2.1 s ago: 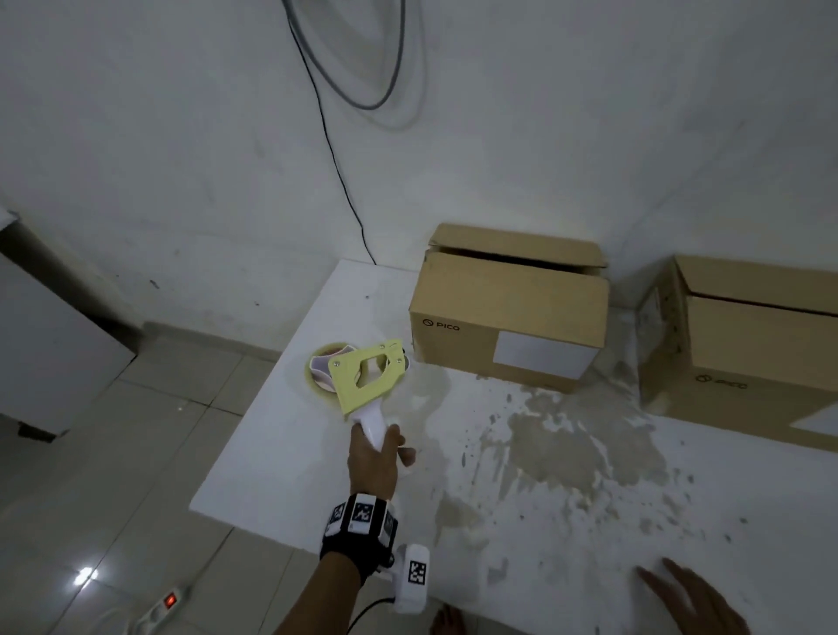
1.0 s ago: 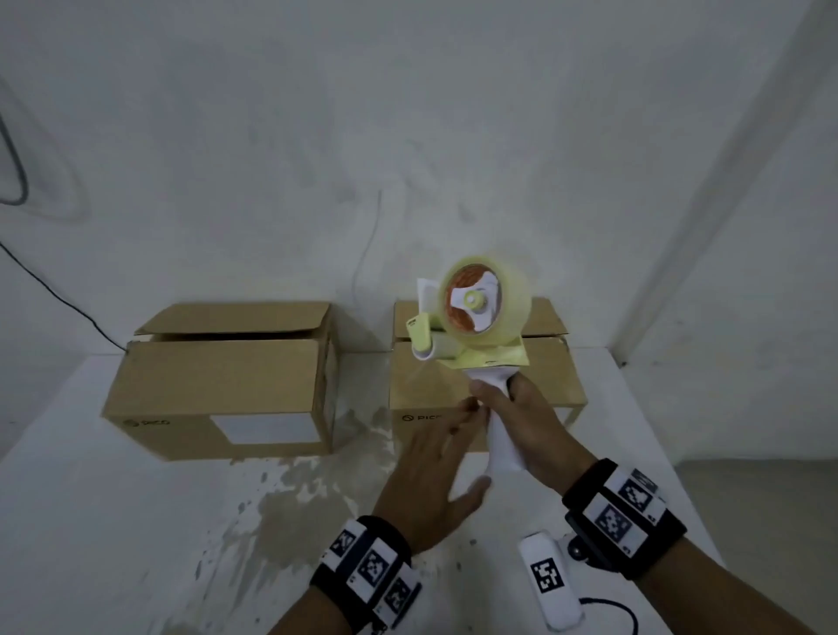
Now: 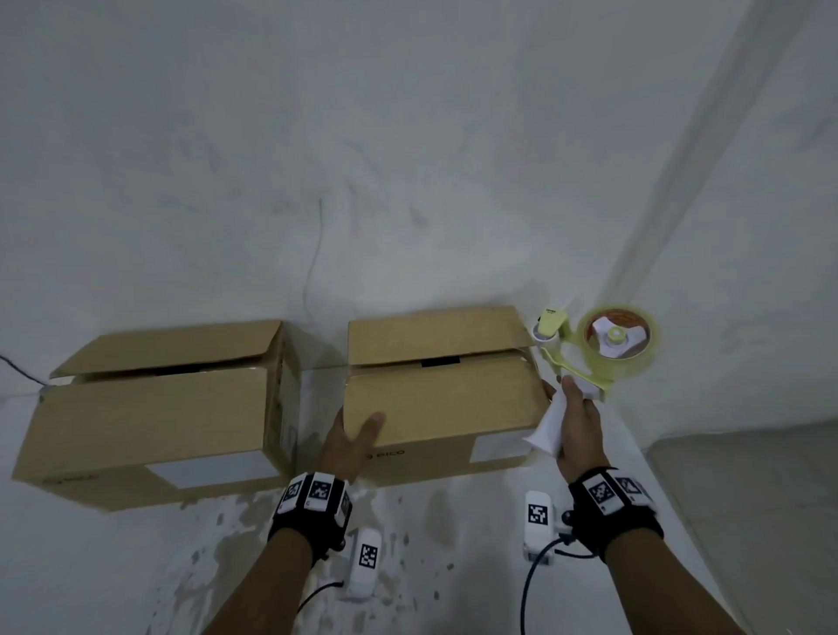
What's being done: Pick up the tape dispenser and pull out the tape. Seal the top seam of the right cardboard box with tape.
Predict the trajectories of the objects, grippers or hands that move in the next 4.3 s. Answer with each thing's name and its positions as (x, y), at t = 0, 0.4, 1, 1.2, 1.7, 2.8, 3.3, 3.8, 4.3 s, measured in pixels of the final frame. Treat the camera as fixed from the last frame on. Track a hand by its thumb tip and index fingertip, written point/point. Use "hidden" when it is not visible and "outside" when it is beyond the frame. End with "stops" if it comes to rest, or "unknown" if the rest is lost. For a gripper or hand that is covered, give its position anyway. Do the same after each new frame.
yellow tape dispenser with white handle: (592, 360) (610, 441) (584, 434) (491, 402) (422, 388) (356, 426) (356, 427) (357, 423) (363, 420)
brown cardboard box with white label: (445, 395) (430, 467) (432, 495) stops
left hand: (382, 411)/(362, 399) (348, 517)/(338, 489) (346, 538)/(332, 509) (337, 532)/(296, 496) (334, 436)/(362, 445) (304, 466)/(308, 474) (306, 478)/(306, 483) (312, 469)/(313, 475) (300, 469)/(308, 480)
right hand: (563, 377)/(555, 377) (582, 466)/(565, 455) (561, 492)/(539, 496) (474, 466)/(457, 464) (413, 454)/(410, 461) (381, 469)/(382, 452) (383, 472)/(385, 452) (384, 463)/(381, 447) (390, 468)/(386, 446)

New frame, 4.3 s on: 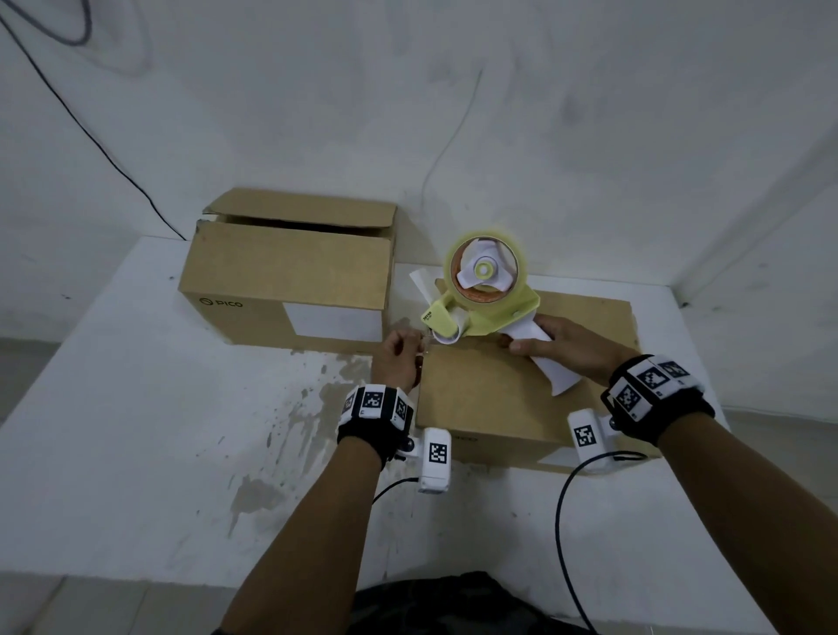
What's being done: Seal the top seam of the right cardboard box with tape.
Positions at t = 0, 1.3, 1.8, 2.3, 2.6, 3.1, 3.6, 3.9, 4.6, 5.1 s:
yellow tape dispenser with white handle: (486, 299) (467, 306) (466, 291) (467, 275) (452, 270) (469, 279) (475, 300) (471, 307) (492, 314) (542, 329)
left hand: (414, 334)/(423, 343) (410, 349)/(415, 330) (441, 369)/(428, 333) (442, 370)/(428, 334) (444, 371)/(428, 329) (444, 369)/(429, 329) (441, 367)/(431, 335) (437, 366)/(426, 335) (439, 362)/(430, 334) (436, 359)/(433, 334)
right hand: (508, 343)/(501, 327) (506, 350)/(497, 320) (503, 332)/(497, 317) (493, 316)/(491, 307) (472, 313)/(473, 312) (495, 322)/(500, 326) (518, 333)/(517, 327) (517, 339)/(520, 334) (543, 347)/(542, 340) (588, 366)/(587, 354)

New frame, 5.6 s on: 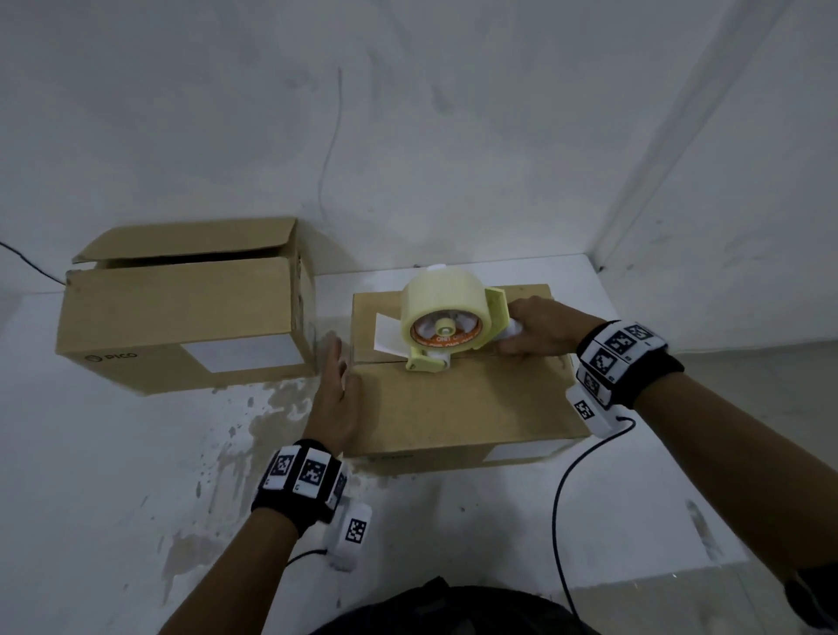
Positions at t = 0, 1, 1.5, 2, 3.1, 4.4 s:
yellow tape dispenser with white handle: (450, 322) (517, 318) (521, 301) (486, 291) (525, 291) (528, 271)
left hand: (353, 367)/(335, 338) (354, 353)/(359, 339) (356, 352)/(364, 346) (419, 381)/(394, 331) (421, 381)/(393, 335) (386, 347)/(389, 325)
right hand: (494, 349)/(505, 340) (557, 353)/(569, 350) (553, 339)/(576, 347) (519, 331)/(526, 335) (550, 333)/(564, 333) (552, 312)/(558, 306)

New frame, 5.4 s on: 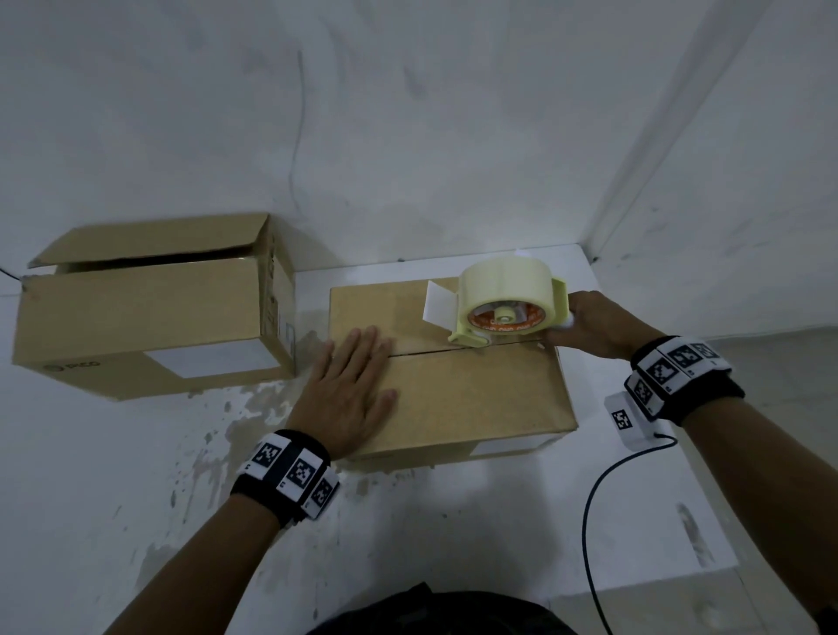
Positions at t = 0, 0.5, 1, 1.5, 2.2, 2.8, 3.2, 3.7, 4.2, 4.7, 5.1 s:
yellow tape dispenser with white handle: (507, 306) (519, 301) (541, 278) (554, 274) (568, 261) (570, 278) (552, 295) (566, 311) (610, 297) (609, 306) (610, 315)
left hand: (391, 389)/(385, 342) (393, 389)/(387, 341) (407, 397)/(416, 351) (416, 397)/(417, 353) (417, 399)/(423, 355) (418, 398)/(424, 353) (418, 398)/(423, 352) (446, 404)/(448, 357) (485, 439)/(462, 354) (439, 461)/(425, 370) (514, 459)/(497, 357)
right hand: (543, 342)/(550, 333) (547, 338)/(557, 333) (557, 327)/(581, 333) (549, 325)/(569, 348) (550, 318)/(566, 340) (576, 324)/(605, 334) (583, 331)/(607, 326) (583, 337)/(576, 317) (626, 333)/(625, 319) (625, 352)/(631, 348) (626, 358)/(635, 355)

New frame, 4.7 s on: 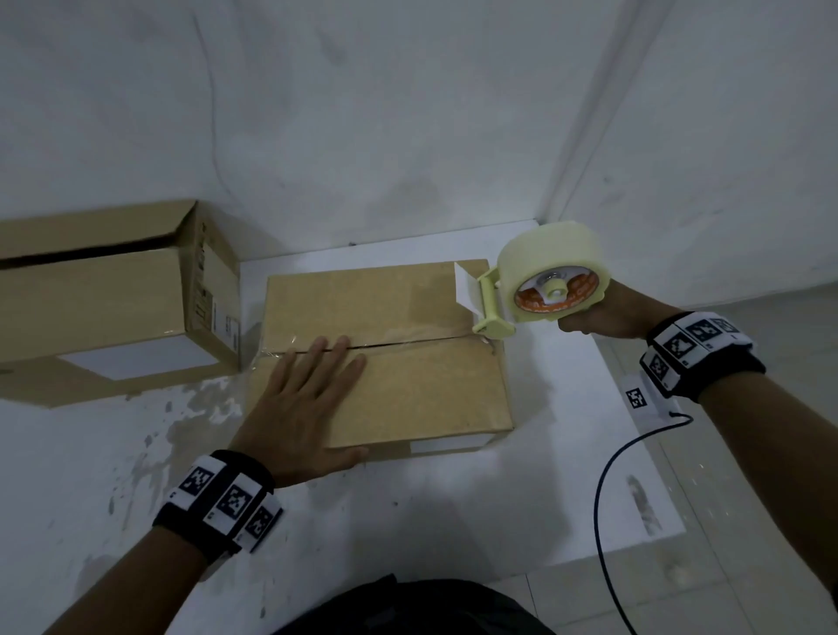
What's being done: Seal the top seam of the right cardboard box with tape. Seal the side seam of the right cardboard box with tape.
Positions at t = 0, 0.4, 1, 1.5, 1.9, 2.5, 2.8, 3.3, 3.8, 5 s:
yellow tape dispenser with white handle: (547, 281) (550, 291) (583, 302) (600, 298) (606, 284) (617, 294) (597, 303) (562, 306) (627, 325) (575, 303)
left hand: (372, 451)/(359, 358) (447, 445)/(433, 340) (448, 446)/(441, 343) (490, 444)/(481, 337) stops
right hand: (563, 328)/(572, 324) (564, 335)/(576, 331) (587, 345)/(592, 340) (579, 353)/(589, 352) (573, 341)/(584, 343) (603, 343)/(607, 341) (590, 340)/(601, 324) (595, 323)/(607, 312) (616, 381)/(623, 389) (533, 363)/(502, 339)

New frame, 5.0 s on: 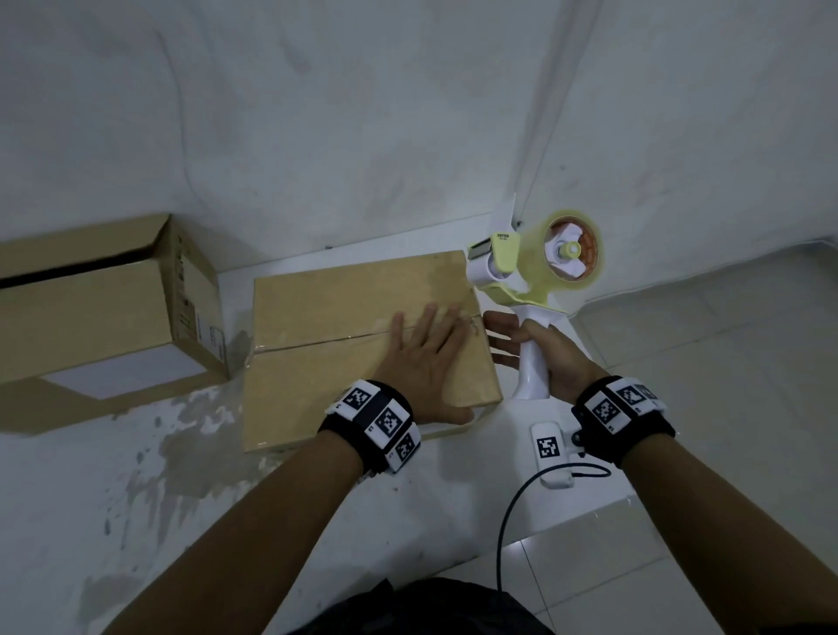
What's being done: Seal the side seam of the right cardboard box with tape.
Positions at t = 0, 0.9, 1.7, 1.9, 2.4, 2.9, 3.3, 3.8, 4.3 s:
yellow tape dispenser with white handle: (545, 278) (514, 276) (566, 225) (578, 218) (581, 240) (545, 262) (541, 275) (540, 262) (493, 236)
left hand: (480, 412)/(462, 319) (454, 412)/(420, 326) (464, 235)/(478, 247) (481, 214)/(498, 233) (501, 249)/(504, 258) (482, 257)/(480, 271) (473, 257)/(467, 263) (462, 253)/(465, 259) (431, 223)/(440, 233)
right hand: (512, 336)/(482, 318) (490, 337)/(467, 321) (527, 285)/(516, 268) (536, 277)/(524, 260) (544, 295)/(526, 281) (502, 310)/(495, 306) (493, 317)/(489, 302) (490, 314)/(491, 302) (465, 298)/(466, 287)

